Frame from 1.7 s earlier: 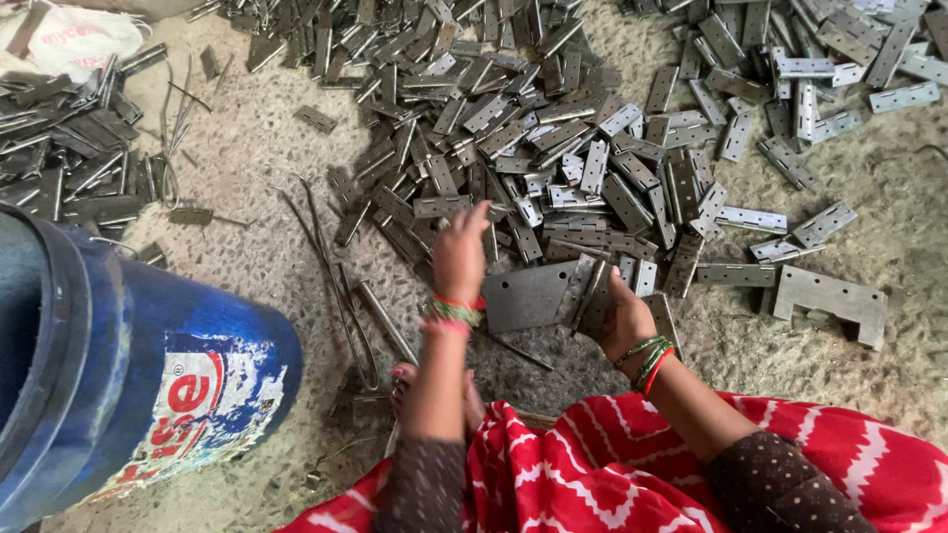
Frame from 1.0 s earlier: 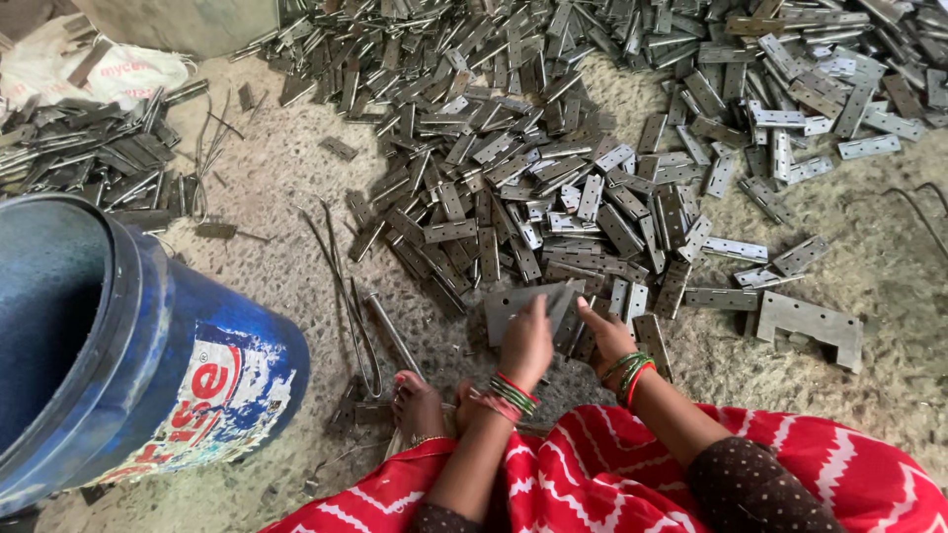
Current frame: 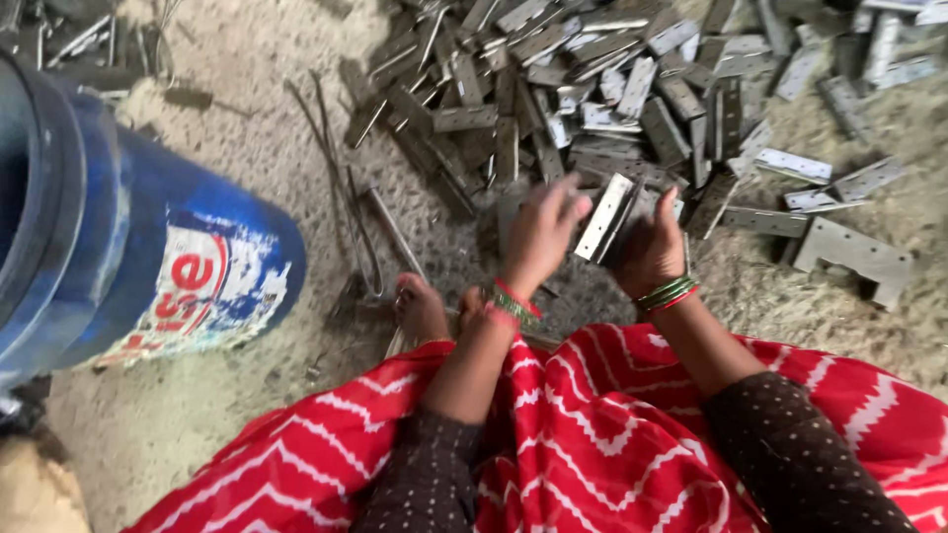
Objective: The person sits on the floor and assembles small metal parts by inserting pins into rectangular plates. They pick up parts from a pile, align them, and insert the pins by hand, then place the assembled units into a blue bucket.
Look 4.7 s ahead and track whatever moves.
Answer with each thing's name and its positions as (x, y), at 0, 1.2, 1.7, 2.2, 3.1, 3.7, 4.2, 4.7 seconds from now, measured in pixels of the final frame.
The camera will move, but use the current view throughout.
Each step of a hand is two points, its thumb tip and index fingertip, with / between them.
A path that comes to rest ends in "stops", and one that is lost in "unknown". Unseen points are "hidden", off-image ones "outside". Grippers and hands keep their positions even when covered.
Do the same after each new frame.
stack of steel hinges: (619, 222) (635, 217) (631, 218) (633, 227) (635, 222) (628, 213) (619, 202) (614, 189)
steel hinge: hidden hidden (482, 145) (509, 153) (566, 185) (609, 209) (602, 200) (560, 189)
left hand: (575, 200)/(565, 180) (461, 130)/(464, 119) (489, 171)/(469, 154) (503, 207)/(512, 159) (608, 248)/(609, 210) (604, 242)/(598, 200) (589, 226)/(585, 193) (549, 199)/(553, 176)
right hand: (662, 194)/(608, 195) (625, 206)/(631, 202) (625, 207)/(633, 205) (631, 213)/(636, 210) (624, 212)/(631, 212) (616, 212)/(622, 201) (599, 202)/(609, 186) (602, 194)/(614, 170)

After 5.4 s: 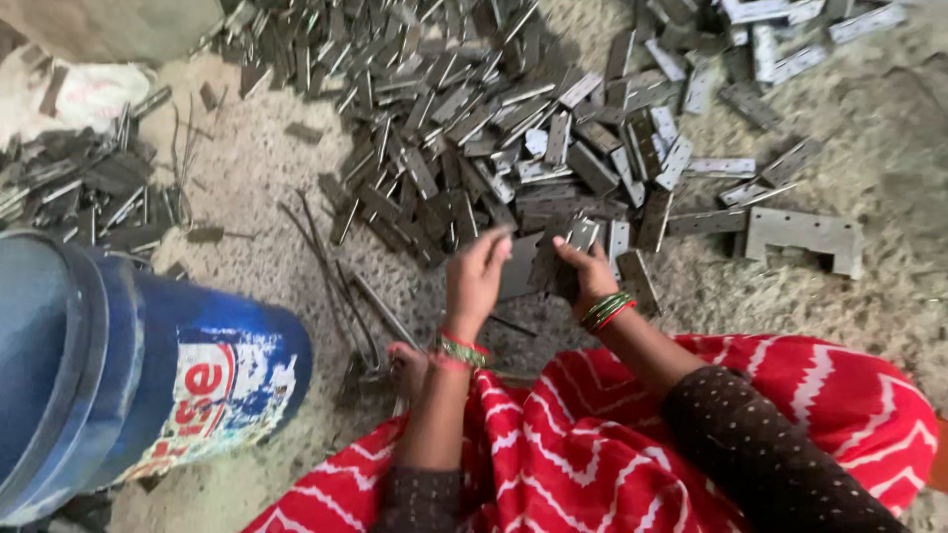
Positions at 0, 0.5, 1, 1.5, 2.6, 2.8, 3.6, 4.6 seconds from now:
steel hinge: hidden hidden (428, 212) (472, 262) hidden hidden (553, 258) hidden
left hand: (504, 245)/(505, 232) (470, 229)/(439, 214) (422, 213)/(418, 212) (500, 281)/(489, 259) (544, 273)/(541, 266) (544, 278)/(540, 273) (517, 256)/(525, 245) (535, 264)/(541, 241)
right hand: (560, 244)/(565, 235) (571, 238)/(582, 230) (570, 240)/(580, 232) (575, 245)/(582, 238) (566, 247)/(566, 244) (565, 258)/(571, 250) (587, 228)/(554, 231) (560, 244)/(563, 231)

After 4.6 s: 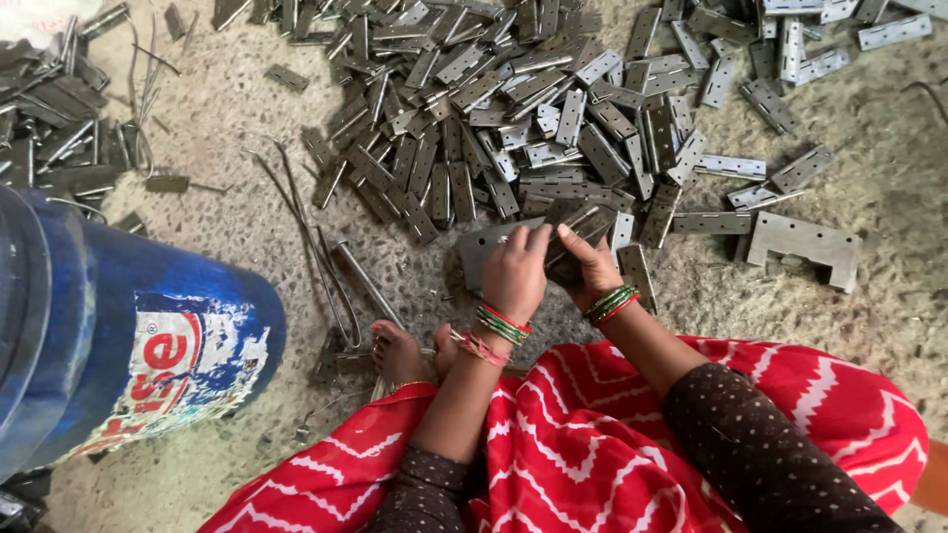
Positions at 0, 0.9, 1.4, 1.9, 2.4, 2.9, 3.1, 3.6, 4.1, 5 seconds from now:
stack of steel hinges: (575, 237) (573, 231) (565, 232) (567, 236) (575, 246) (580, 234) (586, 235) (587, 246) (586, 225) (591, 223)
steel hinge: hidden hidden (454, 191) (475, 249) hidden hidden hidden (566, 238) hidden hidden
left hand: (537, 247)/(547, 223) (437, 186)/(433, 183) (447, 213)/(443, 180) (488, 264)/(494, 242) (532, 237)/(523, 220) (588, 275)/(577, 234) (586, 273)/(572, 233) (550, 256)/(550, 229) (603, 267)/(599, 248) (492, 177)/(474, 153)
right hand: (565, 227)/(567, 214) (588, 222)/(572, 229) (577, 222)/(560, 232) (580, 220)/(565, 229) (584, 221)/(562, 228) (599, 219)/(566, 225) (601, 222)/(566, 226) (579, 233)/(566, 231) (615, 223)/(572, 219) (593, 212)/(585, 206)

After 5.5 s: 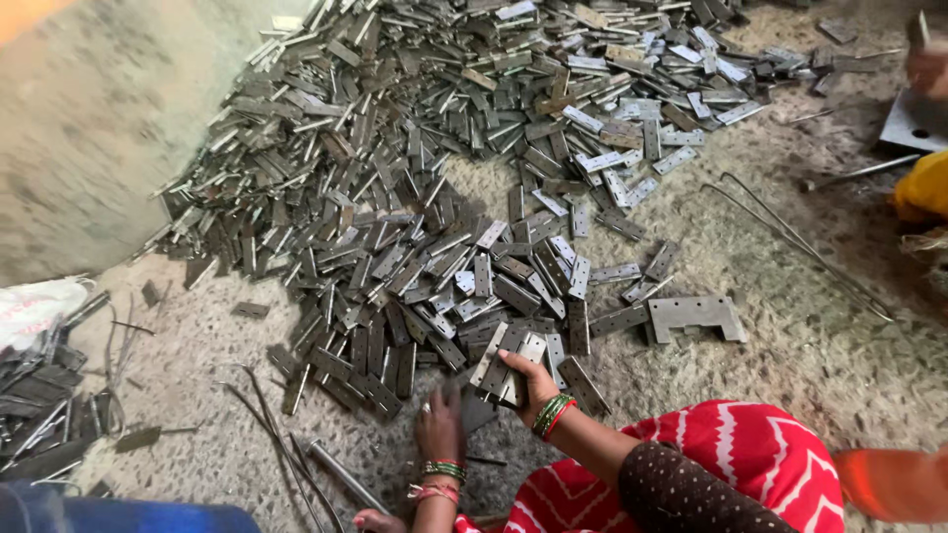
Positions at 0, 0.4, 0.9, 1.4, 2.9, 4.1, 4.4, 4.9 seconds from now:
stack of steel hinges: (507, 364) (502, 365) (531, 342) (531, 341) (524, 350) (551, 427) (542, 423) (539, 432)
steel hinge: hidden hidden hidden hidden (495, 415) (508, 437) (458, 383) (530, 417)
left hand: (445, 413)/(451, 386) (433, 371)/(419, 362) (439, 355)/(427, 353) (451, 362)/(429, 356) (506, 416)/(475, 391) (494, 424)/(496, 426) (464, 402)/(445, 388) (531, 440)/(516, 401)
right hand: (505, 354)/(497, 356) (511, 348)/(496, 350) (535, 330)/(525, 326) (534, 326)/(526, 327) (524, 331)/(517, 336) (562, 412)/(545, 404) (554, 400)/(538, 395) (555, 408)/(533, 402)

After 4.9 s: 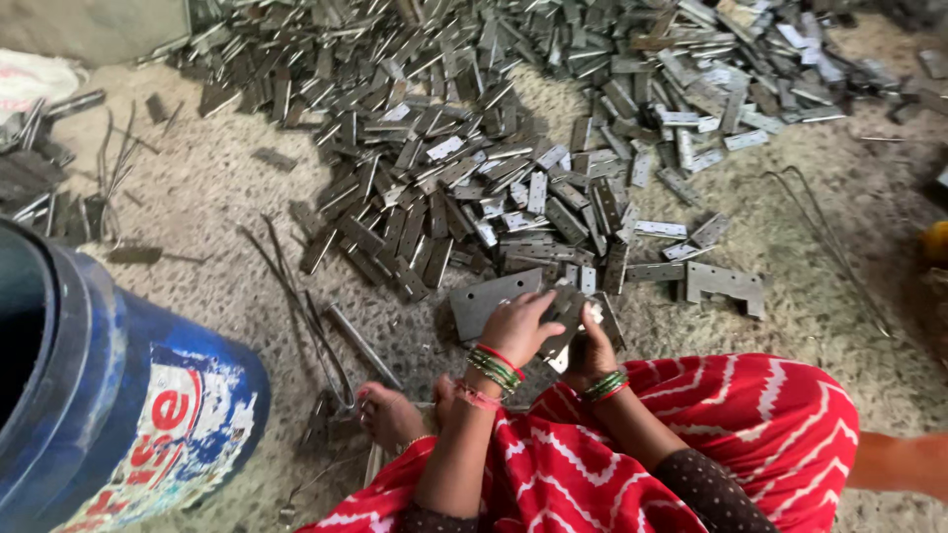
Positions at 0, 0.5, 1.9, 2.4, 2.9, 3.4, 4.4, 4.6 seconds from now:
stack of steel hinges: (566, 326) (513, 285) (488, 273) (491, 277) (497, 275) (495, 274) (497, 269) (502, 271)
long steel bolt: (363, 348) (363, 348) (375, 274) (480, 266) (485, 243) (517, 243) (413, 291) (421, 294)
left hand: (562, 328)/(553, 293) (503, 307)/(477, 260) (407, 281)/(396, 271) (474, 304)/(468, 263) (466, 299)/(471, 257) (493, 303)/(496, 264) (423, 311)/(408, 294) (417, 313)/(414, 313)
right hand: (585, 308)/(559, 302) (499, 288)/(505, 269) (482, 298)/(492, 275) (480, 291)/(491, 259) (485, 297)/(497, 262) (486, 293)/(499, 264) (485, 287)/(499, 258) (507, 266)/(508, 258)

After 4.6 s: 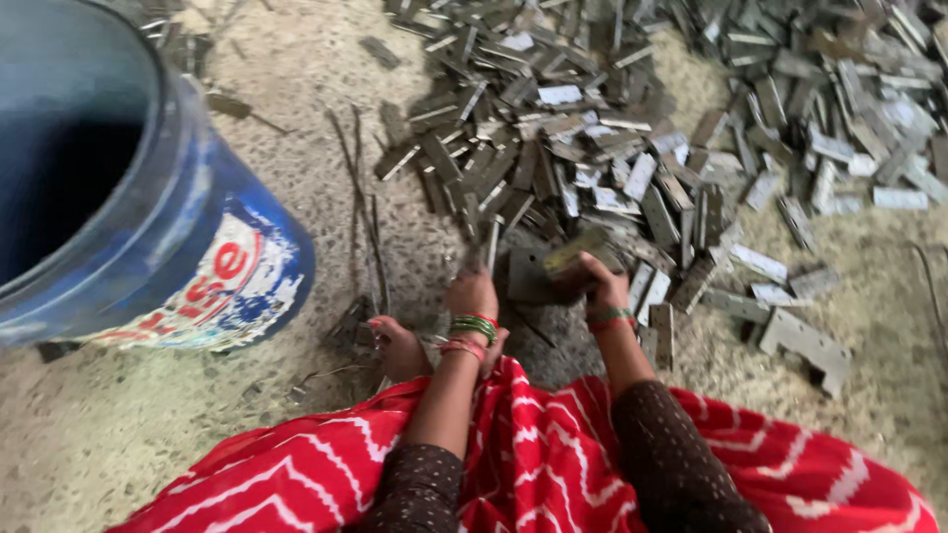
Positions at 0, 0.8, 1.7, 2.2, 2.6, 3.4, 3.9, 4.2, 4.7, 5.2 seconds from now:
stack of steel hinges: (579, 262) outside hidden hidden hidden hidden hidden hidden hidden hidden
long steel bolt: (490, 252) (474, 259) (523, 244) stops
flat steel plate with holes: (538, 275) (538, 275) (538, 275) (596, 270) (584, 273) (567, 272) stops
left hand: (476, 269)/(473, 268) (505, 281)/(503, 258) (560, 223)/(553, 214) (558, 190)/(548, 187) (536, 267)/(540, 250) (589, 279)/(585, 261) (577, 174)/(589, 152) (567, 172)/(571, 166) (556, 272)/(565, 252) (583, 289)/(582, 277)
right hand: (587, 258)/(591, 251) outside (656, 282)/(656, 281) (628, 273)/(629, 271) (608, 284)/(608, 280) (621, 277)/(609, 278) (647, 278)/(633, 275) (642, 274)/(634, 281) (635, 279)/(634, 294) (618, 271)/(618, 284)

